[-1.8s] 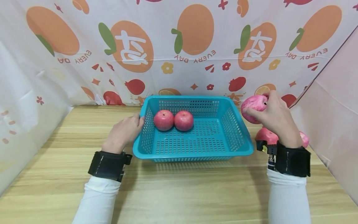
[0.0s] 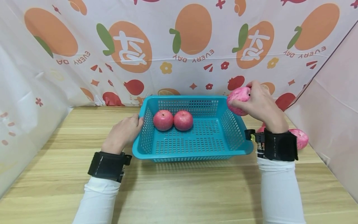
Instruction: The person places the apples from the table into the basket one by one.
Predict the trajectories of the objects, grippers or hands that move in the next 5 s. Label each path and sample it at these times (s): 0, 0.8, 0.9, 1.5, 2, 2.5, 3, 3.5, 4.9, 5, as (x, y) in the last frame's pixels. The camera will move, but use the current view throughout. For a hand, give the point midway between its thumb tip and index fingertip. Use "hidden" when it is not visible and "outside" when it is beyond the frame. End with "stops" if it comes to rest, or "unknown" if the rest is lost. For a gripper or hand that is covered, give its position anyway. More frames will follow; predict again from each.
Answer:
pink streaked apple: (239, 101) (234, 100) (232, 100) (228, 101) (225, 102) (222, 102) (220, 103) (217, 105) (213, 107) (213, 108)
right hand: (230, 95) (224, 94) (222, 94) (218, 96) (214, 97) (211, 97) (209, 98) (205, 101) (200, 103) (200, 104)

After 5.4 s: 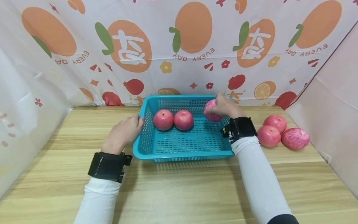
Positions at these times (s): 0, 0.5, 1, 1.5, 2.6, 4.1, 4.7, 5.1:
pink streaked apple: (214, 110) (212, 112) (212, 112) (210, 115) (208, 118) stops
right hand: (201, 105) (199, 107) (197, 108) (196, 110) (194, 114) (198, 116) (197, 113) (202, 104)

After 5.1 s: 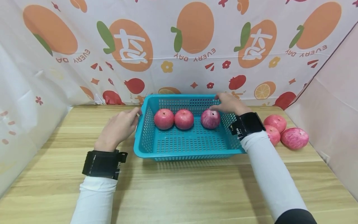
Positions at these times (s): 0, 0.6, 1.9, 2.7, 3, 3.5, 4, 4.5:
right hand: (203, 104) (223, 101) (255, 110) (256, 119) (255, 123) (253, 129) (253, 129) (249, 132)

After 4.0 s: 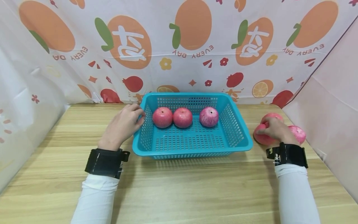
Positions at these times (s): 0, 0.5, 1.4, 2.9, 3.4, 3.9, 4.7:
red apple: (265, 134) (264, 135) (264, 135) (263, 134) (260, 132) (262, 121) (259, 113)
right hand: (251, 128) (247, 131) (247, 131) (246, 133) (246, 128) (248, 115) (246, 107)

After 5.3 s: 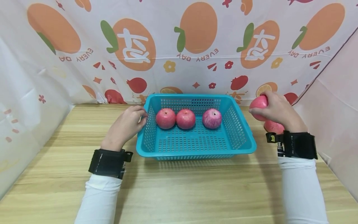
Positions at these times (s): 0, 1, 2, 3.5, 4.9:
red apple: (261, 108) (251, 104) (239, 104) (223, 105) (211, 106)
right hand: (247, 103) (237, 100) (223, 100) (206, 103) (194, 104)

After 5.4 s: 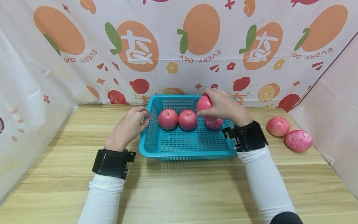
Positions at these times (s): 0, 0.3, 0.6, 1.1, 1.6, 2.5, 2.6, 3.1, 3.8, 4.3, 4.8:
red apple: (208, 108) (204, 108) (199, 110) (193, 113) (189, 116) (180, 120) (179, 121) (174, 124) (171, 128) (170, 133) (169, 138)
right hand: (190, 106) (187, 108) (182, 109) (177, 112) (172, 116) (161, 120) (160, 121) (155, 124) (152, 128) (152, 134) (150, 137)

